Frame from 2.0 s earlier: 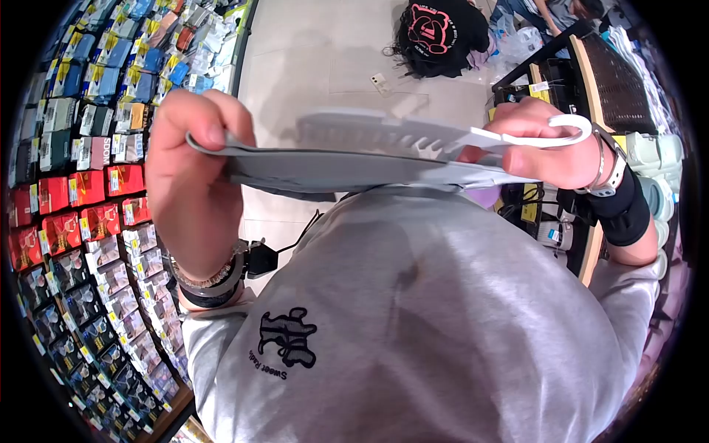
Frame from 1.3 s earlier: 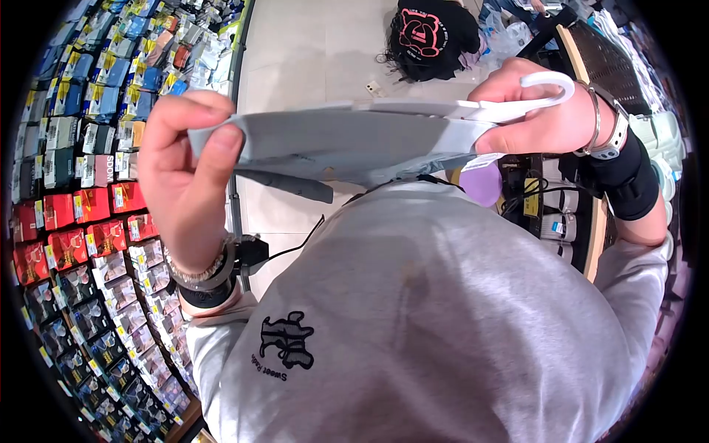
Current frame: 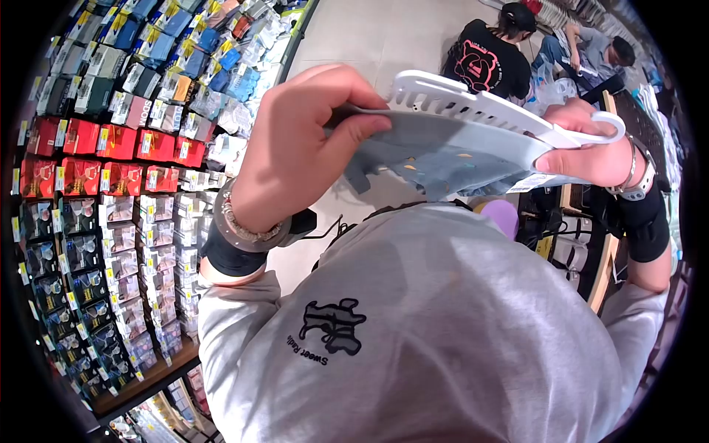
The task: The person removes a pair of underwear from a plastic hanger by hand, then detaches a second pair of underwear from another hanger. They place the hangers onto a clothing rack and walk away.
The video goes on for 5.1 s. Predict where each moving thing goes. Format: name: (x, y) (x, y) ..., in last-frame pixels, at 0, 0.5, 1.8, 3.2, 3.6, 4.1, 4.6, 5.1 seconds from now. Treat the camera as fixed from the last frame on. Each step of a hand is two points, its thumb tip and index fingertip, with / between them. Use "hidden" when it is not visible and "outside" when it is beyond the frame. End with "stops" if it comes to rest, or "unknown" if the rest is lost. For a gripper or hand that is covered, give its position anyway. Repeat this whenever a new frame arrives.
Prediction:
blue patterned underwear on white hanger: (454, 142) (450, 174) (463, 138) (444, 171) (448, 204) (473, 234) (480, 237) (475, 240)
left hand: (372, 121)/(371, 110) (375, 166)/(371, 145) (380, 104)/(375, 99) (362, 162)/(331, 122) (332, 256)/(366, 201) (386, 281)/(404, 244) (454, 299)/(427, 218) (420, 333)/(420, 222)
right hand: (541, 169)/(536, 154) (532, 181)/(533, 167) (537, 160)/(535, 153) (563, 190)/(522, 160) (573, 219)/(519, 171) (576, 234)/(529, 198) (586, 248)/(546, 209) (585, 255)/(554, 213)

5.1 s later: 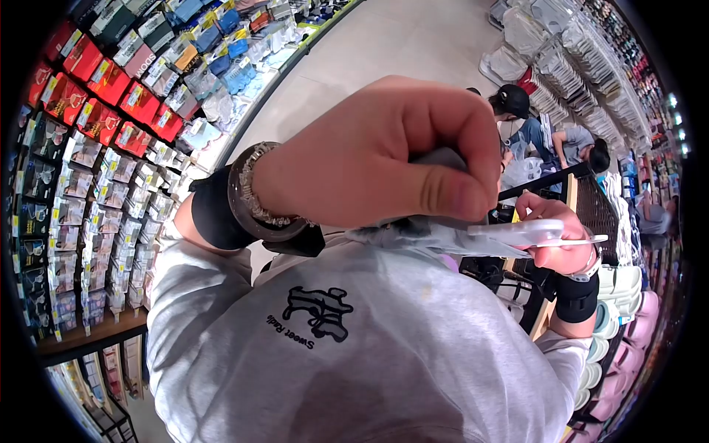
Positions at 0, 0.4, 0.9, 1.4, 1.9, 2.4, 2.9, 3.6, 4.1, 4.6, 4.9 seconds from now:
blue patterned underwear on white hanger: (465, 238) (448, 228) (432, 207) (427, 170) (396, 188) (400, 202) (471, 212) (498, 175) (493, 157) (489, 174) (492, 178)
left hand: (489, 229)/(466, 192) (454, 219)/(427, 177) (439, 165)/(412, 140) (448, 101)/(428, 97) (420, 149)/(403, 133) (402, 167)/(365, 153) (474, 171)/(443, 161) (491, 99)/(484, 82) (497, 121)/(484, 120) (485, 126)/(485, 123) (493, 132)/(497, 126)
right hand: (537, 273)/(513, 244) (521, 264)/(501, 238) (512, 240)/(501, 226) (544, 191)/(506, 152) (440, 166)/(432, 153) (417, 180)/(413, 171) (478, 191)/(477, 179) (511, 134)/(509, 135) (522, 107)/(517, 112) (516, 124)/(510, 127) (517, 125)/(512, 128)

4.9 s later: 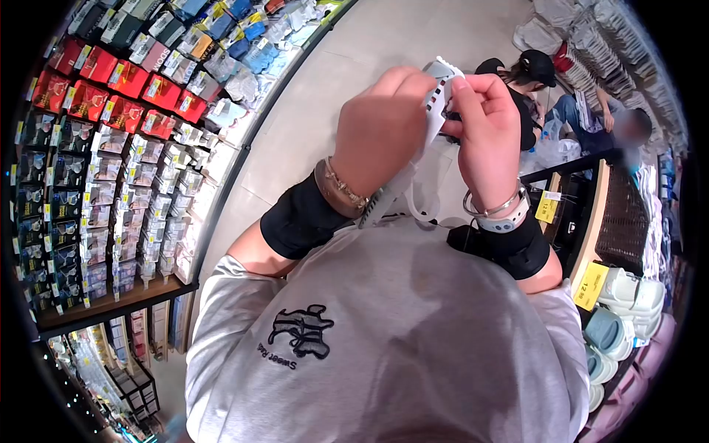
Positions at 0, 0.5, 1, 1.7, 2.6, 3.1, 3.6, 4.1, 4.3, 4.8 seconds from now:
blue patterned underwear on white hanger: (427, 150) (420, 149) (424, 139) (424, 193) (414, 197) (400, 224) (391, 230) (383, 230) (400, 214) (430, 195)
left hand: (423, 92)/(428, 83) (425, 98)/(419, 85) (415, 131)/(413, 125) (428, 132)/(415, 136) (439, 131)/(434, 123) (437, 159)/(429, 155) (430, 179)/(414, 173) (417, 173)/(412, 168) (428, 144)/(416, 140) (441, 155)/(438, 66)
right hand: (459, 79)/(456, 84) (452, 88)/(453, 92) (449, 109)/(451, 115) (455, 125)/(461, 126) (457, 133)/(465, 124) (449, 173)/(460, 133) (435, 180)/(439, 145) (434, 176)/(434, 160) (449, 145)/(445, 131) (436, 114)/(438, 93)

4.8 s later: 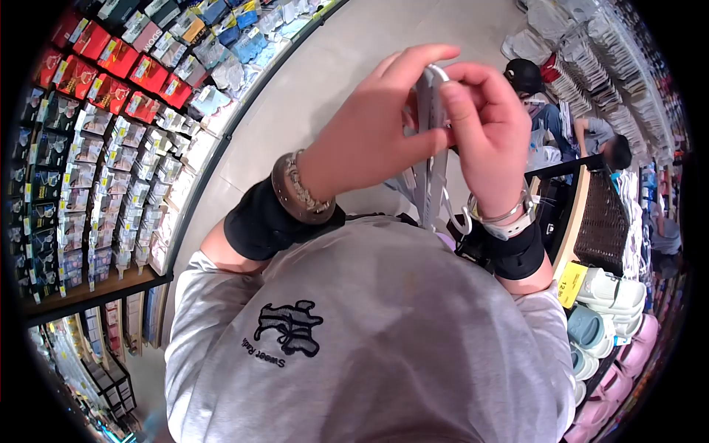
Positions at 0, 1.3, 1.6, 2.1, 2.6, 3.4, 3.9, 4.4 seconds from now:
blue patterned underwear on white hanger: (430, 166) (414, 149) (409, 142) (405, 141) (408, 130) (376, 139) (375, 144) (355, 136)
purple underwear on white hanger: hidden hidden hidden (520, 147) (466, 119) (457, 141) (452, 123) (429, 108)
left hand: (441, 131)/(444, 49) (420, 65)/(423, 95) (406, 63)/(413, 96) (400, 60)/(408, 96) (394, 55)/(406, 84) (348, 78)/(356, 77) (365, 84)/(368, 87) (356, 93)/(357, 92)
right hand: (441, 89)/(443, 72) (433, 104)/(439, 88) (448, 107)/(444, 93) (435, 108)/(432, 94) (483, 128)/(485, 112) (472, 149)/(473, 152) (489, 123)/(484, 124) (469, 122)/(466, 117)

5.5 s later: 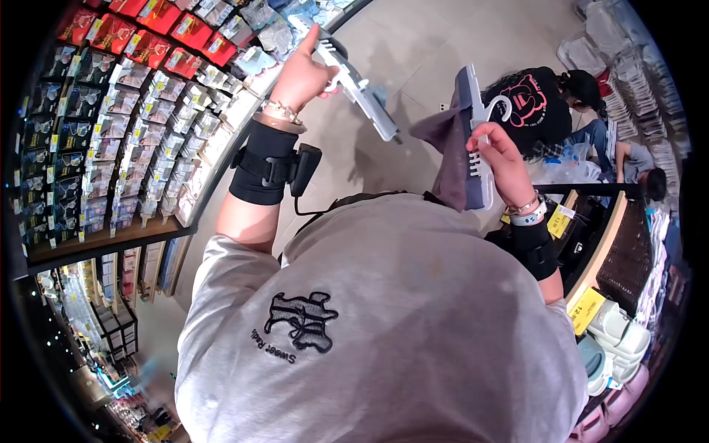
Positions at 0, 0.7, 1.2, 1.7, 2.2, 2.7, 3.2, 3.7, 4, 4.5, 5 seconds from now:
blue patterned underwear on white hanger: (352, 86) (415, 120) (442, 161) (469, 170) (390, 69) outside outside outside outside outside outside
purple underwear on white hanger: (456, 138) (475, 75) (518, 199) (539, 214) (502, 82) outside outside outside outside outside outside
left hand: (337, 70)/(315, 35) (352, 60)/(373, 77) (421, 77)/(418, 80) (432, 148)/(415, 144) (354, 14)/(343, 24) outside outside outside outside unknown
right hand: (478, 145)/(473, 133) (458, 125)/(452, 104) (533, 118)/(508, 113) (549, 144)/(535, 133) (496, 22)/(487, 26) outside outside outside unknown

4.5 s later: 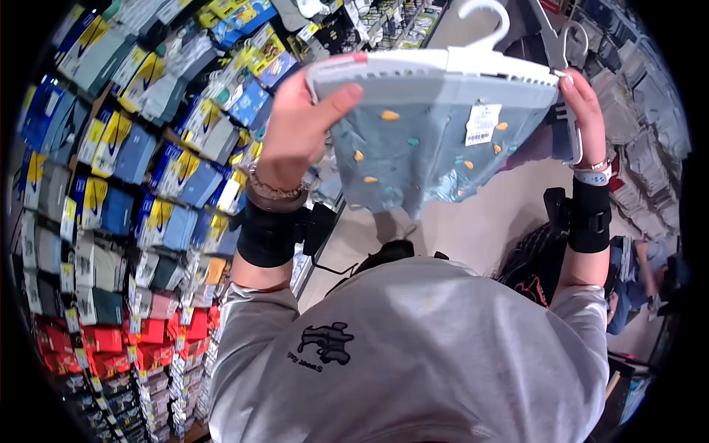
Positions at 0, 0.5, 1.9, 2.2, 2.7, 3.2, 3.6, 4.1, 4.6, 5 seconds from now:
blue patterned underwear on white hanger: (427, 127) (475, 32) outside outside outside outside outside outside outside outside
purple underwear on white hanger: (545, 133) (520, 56) outside outside outside outside outside outside outside outside
left hand: (356, 82)/(359, 61) (453, 13)/(459, 5) outside outside outside outside outside outside outside outside
right hand: (563, 78)/(550, 80) (540, 32)/(537, 33) outside outside outside outside outside outside outside outside

